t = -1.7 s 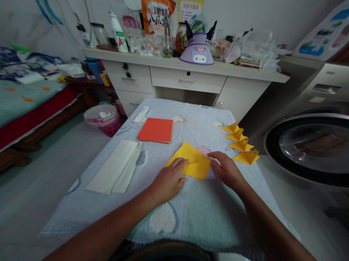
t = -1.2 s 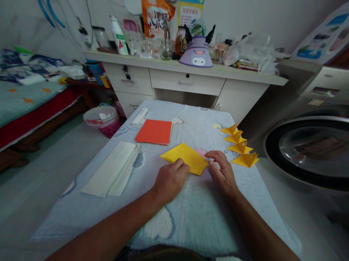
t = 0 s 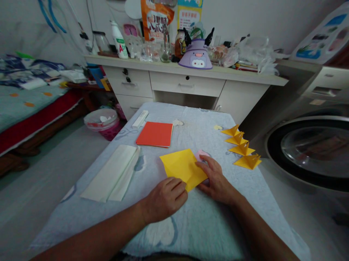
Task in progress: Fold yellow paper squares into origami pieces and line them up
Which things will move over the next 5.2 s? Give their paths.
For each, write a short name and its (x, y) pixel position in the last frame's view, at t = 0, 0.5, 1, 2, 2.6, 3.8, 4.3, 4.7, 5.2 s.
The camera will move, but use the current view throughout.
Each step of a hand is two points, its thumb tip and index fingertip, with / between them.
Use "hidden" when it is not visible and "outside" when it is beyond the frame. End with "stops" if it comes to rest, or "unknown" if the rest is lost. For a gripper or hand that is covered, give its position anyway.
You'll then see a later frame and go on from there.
left hand: (185, 194)/(185, 195) (184, 191)/(185, 193) (182, 196)/(185, 192) (179, 183)/(179, 187) (175, 180)/(172, 183) (172, 179)/(171, 180) (173, 178)/(172, 180) (177, 192)/(175, 191) (176, 187)/(182, 184)
right hand: (199, 183)/(196, 163) (202, 185)/(196, 183) (206, 182)/(202, 182) stops

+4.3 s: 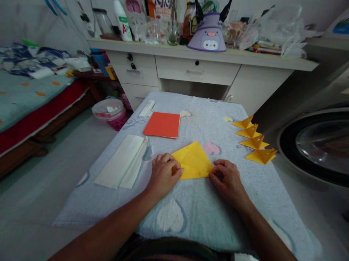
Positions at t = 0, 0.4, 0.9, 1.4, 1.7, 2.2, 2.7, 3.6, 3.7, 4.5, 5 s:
left hand: (181, 170)/(179, 171) (185, 183)/(183, 182) (184, 178)/(190, 176) (187, 177)/(188, 176) (185, 174)/(183, 179) (184, 174)/(182, 177) (183, 178)/(187, 179) (183, 180)/(189, 179) (187, 180)/(189, 180) (187, 164)/(185, 167) (184, 162)/(182, 164)

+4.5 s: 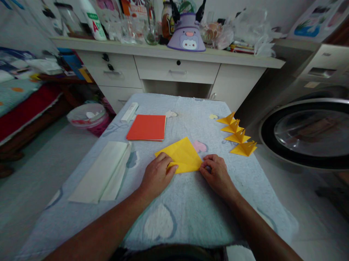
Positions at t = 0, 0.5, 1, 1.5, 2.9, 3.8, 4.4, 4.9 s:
left hand: (174, 165)/(173, 168) (172, 164)/(170, 166) (172, 163)/(169, 165) (171, 163)/(169, 165) (179, 170)/(183, 169) (191, 192)/(193, 169) stops
right hand: (202, 167)/(200, 170) (201, 168)/(200, 170) (202, 167)/(201, 169) (201, 167)/(201, 170) (201, 166)/(202, 169) (211, 165)/(208, 165) (205, 166)/(205, 168) (205, 166)/(206, 168)

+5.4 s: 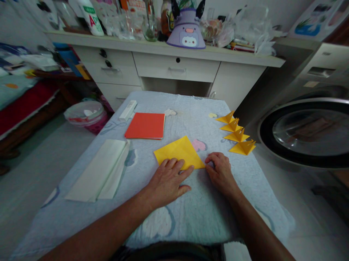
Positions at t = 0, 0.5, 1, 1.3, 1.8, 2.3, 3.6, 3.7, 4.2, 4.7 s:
left hand: (190, 188)/(194, 167) (190, 188)/(194, 168) (190, 188)/(195, 169) (189, 188)/(195, 169) (190, 188)/(195, 169) (190, 188)/(195, 169) (190, 188)/(195, 170) (190, 188)/(195, 169) (185, 192)/(187, 170) (184, 194)/(185, 171)
right hand: (209, 165)/(205, 162) (206, 164)/(206, 159) (211, 161)/(208, 154) (200, 161)/(208, 152) (200, 162)/(209, 149) (212, 162)/(215, 150) (210, 165)/(211, 146) (209, 169)/(203, 154) (196, 178)/(187, 170) (189, 181)/(185, 170)

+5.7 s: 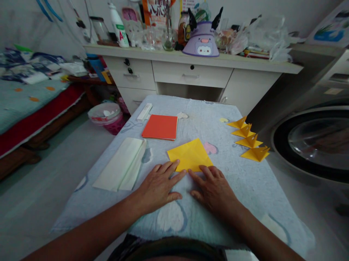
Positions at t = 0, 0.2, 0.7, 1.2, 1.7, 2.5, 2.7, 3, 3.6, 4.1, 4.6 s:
yellow paper square: (190, 156) (190, 157) (190, 157) (191, 157) (189, 157) (191, 151) (193, 148) (194, 149) (189, 153) stops
left hand: (180, 195)/(186, 172) (175, 194)/(179, 173) (175, 193)/(175, 173) (174, 192)/(175, 174) (173, 157)/(178, 151) (180, 158)/(181, 151) (185, 171)/(185, 152) (181, 168)/(186, 156) (174, 164)/(183, 160) (183, 173)/(189, 171) (189, 174)/(189, 175)
right hand: (191, 191)/(189, 171) (186, 194)/(185, 171) (203, 191)/(199, 173) (221, 187)/(218, 172) (201, 173)/(197, 159) (213, 161)/(205, 159) (214, 161)/(211, 158) (213, 164)/(208, 159) (211, 163)/(205, 161) (212, 164)/(206, 158) (212, 165)/(208, 165)

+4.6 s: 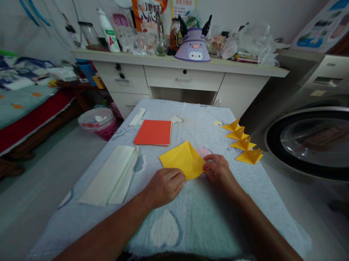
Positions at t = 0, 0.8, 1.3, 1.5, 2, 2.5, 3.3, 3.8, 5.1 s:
left hand: (183, 181)/(184, 183) (181, 178)/(182, 179) (180, 172)/(180, 175) (180, 171)/(179, 175) (182, 178)/(181, 174) (187, 186)/(185, 188) (182, 174)/(182, 168) (177, 173)/(175, 161) (188, 193)/(187, 177)
right hand: (208, 170)/(203, 170) (207, 177)/(205, 178) (209, 178)/(207, 177) (208, 175)/(206, 176) (207, 176)/(206, 177) (209, 177)/(206, 173) (208, 174)/(206, 176) (206, 176)/(206, 176) (205, 175)/(206, 176)

